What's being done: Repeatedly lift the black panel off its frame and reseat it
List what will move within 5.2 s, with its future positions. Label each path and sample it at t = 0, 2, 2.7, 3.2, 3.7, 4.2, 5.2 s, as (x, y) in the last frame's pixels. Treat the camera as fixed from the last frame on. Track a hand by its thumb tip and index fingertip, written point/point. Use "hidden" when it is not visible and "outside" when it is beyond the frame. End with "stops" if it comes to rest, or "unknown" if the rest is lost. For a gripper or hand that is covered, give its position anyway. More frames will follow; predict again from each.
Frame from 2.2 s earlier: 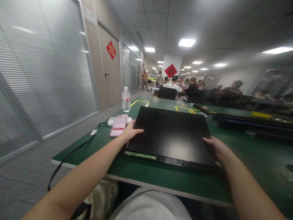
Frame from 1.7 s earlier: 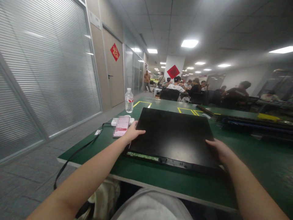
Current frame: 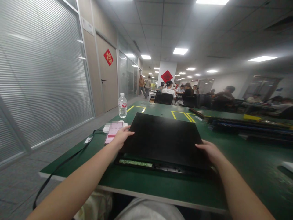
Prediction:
left hand: (135, 134)/(133, 126) (133, 134)/(131, 129) (135, 136)/(134, 132) stops
right hand: (195, 146)/(193, 140) (201, 145)/(198, 141) (202, 145)/(199, 142) (201, 147)/(198, 144) stops

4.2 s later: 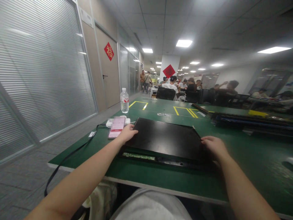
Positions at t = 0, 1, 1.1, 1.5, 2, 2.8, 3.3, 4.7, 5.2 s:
left hand: (138, 132)/(137, 128) (139, 131)/(137, 128) (138, 132)/(137, 129) (138, 135)/(137, 133) (138, 136)/(136, 134) (138, 137)/(136, 134) (140, 131)/(138, 126) stops

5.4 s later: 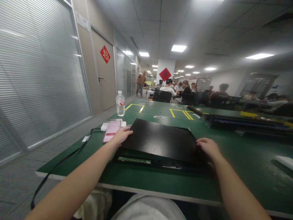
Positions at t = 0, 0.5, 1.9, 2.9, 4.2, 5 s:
left hand: (135, 132)/(136, 129) (133, 135)/(134, 136) (132, 138)/(132, 139) stops

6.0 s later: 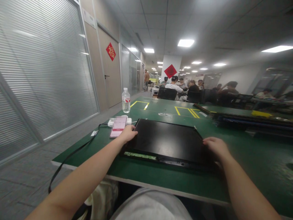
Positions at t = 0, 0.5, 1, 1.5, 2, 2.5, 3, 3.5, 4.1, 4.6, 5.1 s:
left hand: (137, 133)/(138, 131) (138, 128)/(139, 124) (139, 128)/(139, 125) (138, 131)/(139, 130) (136, 133)/(137, 133) (136, 134)/(137, 134) (135, 134)/(138, 132) (135, 134)/(138, 130) (138, 152)/(146, 136) stops

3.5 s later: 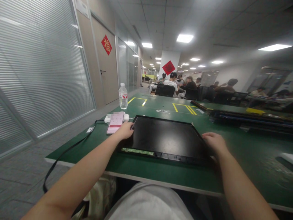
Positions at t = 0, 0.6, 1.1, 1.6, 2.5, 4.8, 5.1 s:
left hand: (133, 130)/(135, 126) (135, 148)/(144, 132) (133, 149)/(145, 131) (133, 148)/(145, 133) (132, 130)/(139, 128) unknown
right hand: (205, 138)/(202, 137) (201, 142)/(197, 138) (199, 144)/(196, 139) unknown

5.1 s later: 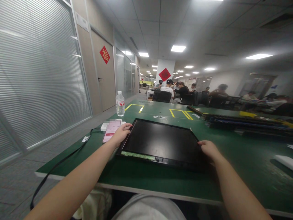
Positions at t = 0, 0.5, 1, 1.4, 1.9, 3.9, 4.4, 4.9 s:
black flat panel: (162, 139) (162, 139) (163, 139) (163, 138) (162, 141) (175, 133) (203, 130) (208, 135)
left hand: (132, 133)/(132, 127) (133, 132)/(132, 126) (135, 132)/(133, 126) (136, 132)/(136, 130) (138, 134)/(134, 134) (136, 128)/(136, 125) (140, 144)/(140, 138) (139, 145)/(141, 139)
right hand: (201, 148)/(196, 144) (201, 148)/(196, 145) (200, 148)/(196, 145) (200, 149)/(196, 145) (201, 149)/(195, 145) (209, 134)/(211, 134) (217, 138)/(222, 136) (218, 140)/(224, 139)

